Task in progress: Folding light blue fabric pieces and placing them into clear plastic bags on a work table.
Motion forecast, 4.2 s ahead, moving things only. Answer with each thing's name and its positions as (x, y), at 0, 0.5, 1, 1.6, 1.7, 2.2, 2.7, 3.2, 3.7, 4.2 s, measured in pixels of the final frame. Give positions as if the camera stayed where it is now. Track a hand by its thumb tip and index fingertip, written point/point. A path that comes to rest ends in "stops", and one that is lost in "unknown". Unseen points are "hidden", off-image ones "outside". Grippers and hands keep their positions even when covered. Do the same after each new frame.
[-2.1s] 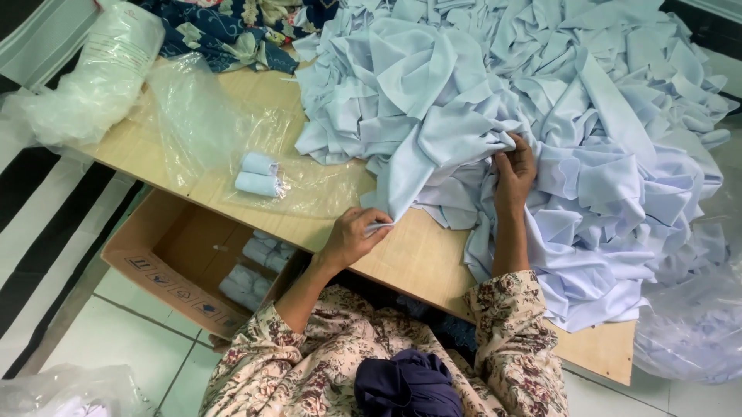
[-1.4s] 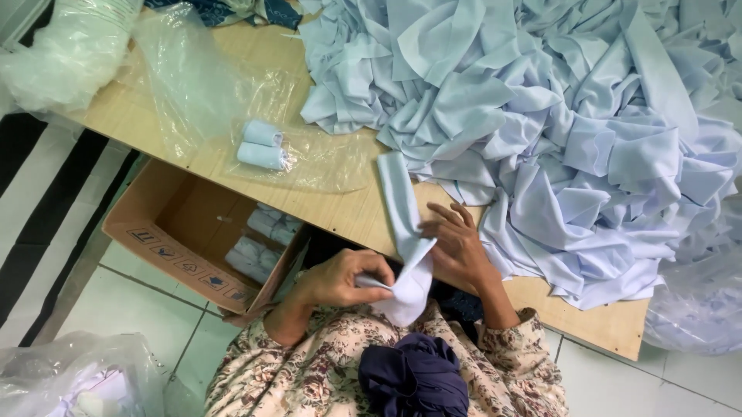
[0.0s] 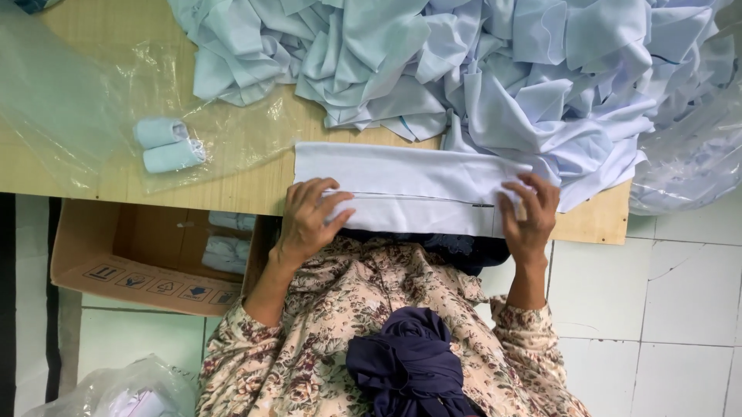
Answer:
light blue fabric strip: (420, 188) (411, 197) (418, 187) (419, 183) (418, 182) (420, 184) (430, 187) (421, 180) (406, 179) (369, 175)
left hand: (352, 207)/(351, 192) (317, 227)/(327, 221) (308, 196)/(312, 192) (318, 169)/(318, 164) (319, 168)/(319, 162) (429, 222)/(426, 188) (412, 212)/(412, 175) (456, 225)/(452, 186) (431, 207)/(436, 181) (335, 178)/(322, 152)
right hand: (501, 191)/(503, 183) (481, 237)/(477, 228) (516, 212)/(518, 211) (521, 179)/(524, 180) (522, 176)/(524, 176) (425, 213)/(430, 183) (509, 193)/(518, 169) (517, 187)/(530, 185) (468, 180)/(479, 154) (354, 170)/(350, 139)

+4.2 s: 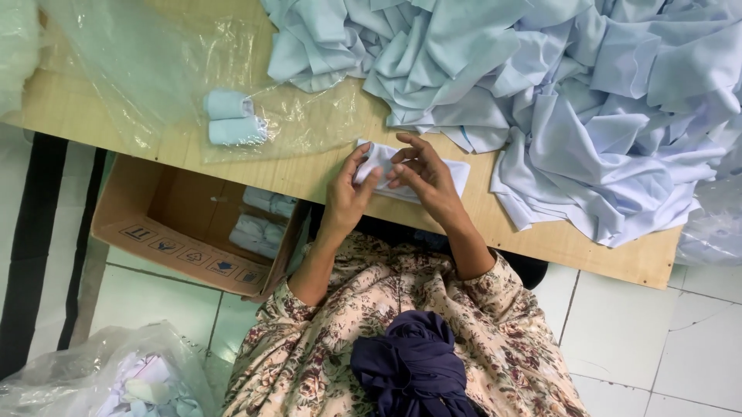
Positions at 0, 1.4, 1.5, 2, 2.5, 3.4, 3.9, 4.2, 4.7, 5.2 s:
light blue fabric strip: (413, 174) (385, 178) (383, 178) (380, 186) (378, 180) (388, 179) stops
left hand: (379, 172)/(369, 144) (387, 225)/(403, 220) (402, 239)/(403, 222) (390, 233)/(391, 229) (380, 226)/(375, 214) (389, 222)/(389, 211) (381, 213)/(379, 198) (380, 205)/(379, 195) (385, 210)/(380, 199) (373, 188)/(374, 181)
right hand: (399, 167)/(400, 136) (420, 221)/(409, 217) (415, 221)/(405, 219) (410, 228)/(399, 222) (410, 204)/(410, 192) (414, 215)/(407, 198) (408, 196)/(407, 183) (405, 189)/(402, 183) (406, 206)/(403, 189) (409, 180)/(403, 172)

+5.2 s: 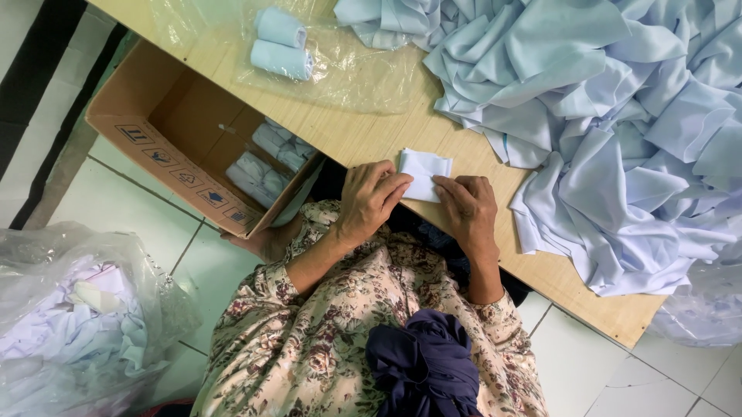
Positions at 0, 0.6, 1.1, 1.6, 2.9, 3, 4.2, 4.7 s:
light blue fabric strip: (424, 176) (427, 171) (428, 172) (424, 178) (417, 114) (420, 111) (350, 42) (339, 48)
clear plastic bag with fabric rolls: (323, 63) (323, 63) (323, 63) (341, 55) (350, 80) (353, 80) (345, 64) (335, 65)
left hand: (404, 183)/(407, 177) (417, 171)/(403, 157) (419, 173)/(410, 155) (435, 95)/(412, 59) (407, 118)/(399, 88) (399, 110)/(392, 72) (409, 123)/(393, 58) (398, 110)/(368, 47)
right hand: (440, 187)/(438, 178) (441, 177)/(446, 161) (437, 176)/(440, 153) (432, 183)/(435, 170) (426, 114)/(425, 111) (430, 109)/(428, 110) (405, 103)/(411, 23) (449, 76)/(454, 43)

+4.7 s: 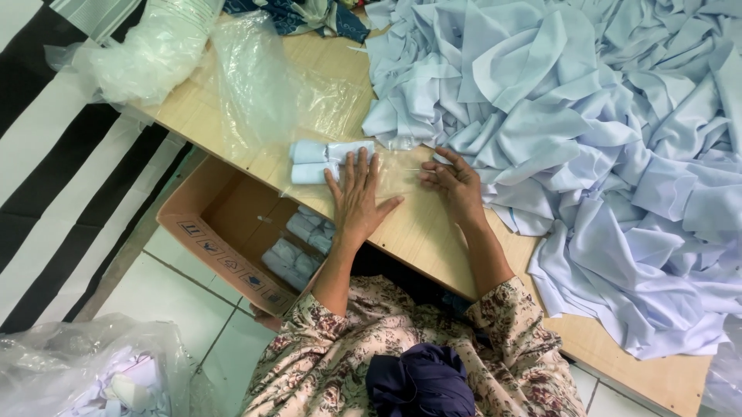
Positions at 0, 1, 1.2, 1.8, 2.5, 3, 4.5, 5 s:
wide light blue fabric piece: hidden hidden (514, 197) (510, 241) (470, 272) (492, 278) (482, 281) (471, 264)
crumpled light blue fabric piece: (539, 148) (638, 205) (661, 232) (658, 271) (648, 266) stops
left hand: (402, 198)/(375, 154) (457, 219)/(449, 181) (494, 220)/(495, 186) (478, 238)/(474, 227) (448, 240)/(448, 224) (436, 255)/(432, 250) (468, 328)/(482, 319) (402, 245)/(408, 239)
right hand: (440, 169)/(440, 146) (695, 246)/(672, 239) (721, 266)/(723, 260) (723, 310)/outside (482, 299)/(482, 291) (565, 316)/(584, 312) (510, 341)/(503, 335) (541, 303)/(545, 287)

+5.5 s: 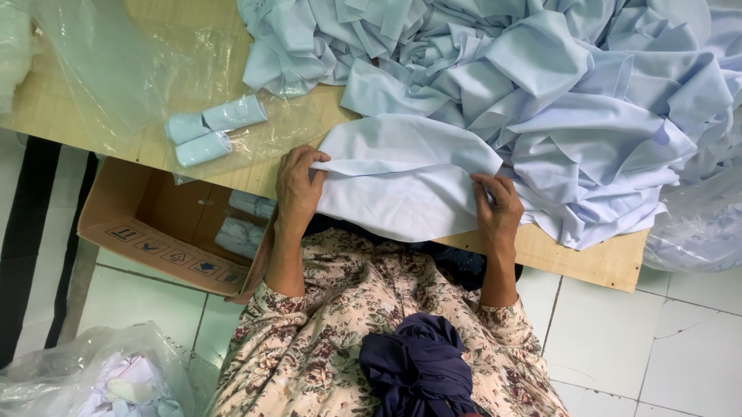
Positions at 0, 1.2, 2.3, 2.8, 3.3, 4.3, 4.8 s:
wide light blue fabric piece: (402, 183) (413, 200) (411, 193) (409, 193) (410, 193) (407, 186) (414, 187)
left hand: (323, 169)/(327, 161) (329, 192)/(325, 191) (321, 173)/(320, 163) (320, 171)/(320, 166) (323, 173)/(323, 170) (335, 117)/(333, 106) (349, 228)/(354, 203)
right hand: (476, 183)/(472, 176) (482, 179)/(489, 169) (450, 215)/(455, 201) (458, 212)/(464, 208) (464, 220)/(463, 202) (479, 186)/(479, 175) (440, 246)/(438, 235)

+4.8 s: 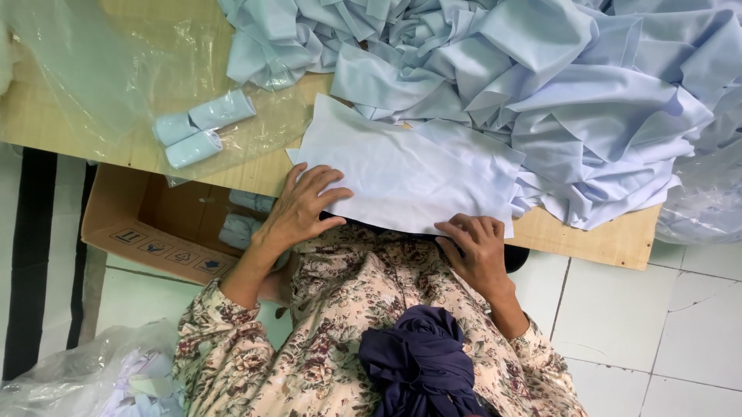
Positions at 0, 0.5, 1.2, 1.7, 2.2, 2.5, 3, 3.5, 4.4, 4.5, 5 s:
wide light blue fabric piece: (408, 174) (409, 173) (415, 160) (419, 157) (414, 151) (415, 152) (411, 159) (412, 159) (415, 175) stops
left hand: (345, 219)/(348, 193) (336, 201)/(342, 192) (345, 174)/(343, 174) (352, 164)/(343, 167) (354, 164)/(348, 162) (347, 175)/(344, 171) (343, 171)/(339, 174) (344, 174)/(338, 176) (334, 218)/(331, 210) (331, 213)/(325, 211) (328, 195)/(330, 189)
right hand: (438, 233)/(436, 222) (434, 232)/(438, 213) (429, 194)/(428, 186) (417, 193)/(428, 172) (447, 173)/(445, 171) (448, 172)/(446, 172) (459, 176)/(449, 186) (443, 193)/(451, 186) (481, 223)/(478, 217) (474, 217)/(473, 209) (493, 206)/(493, 202)

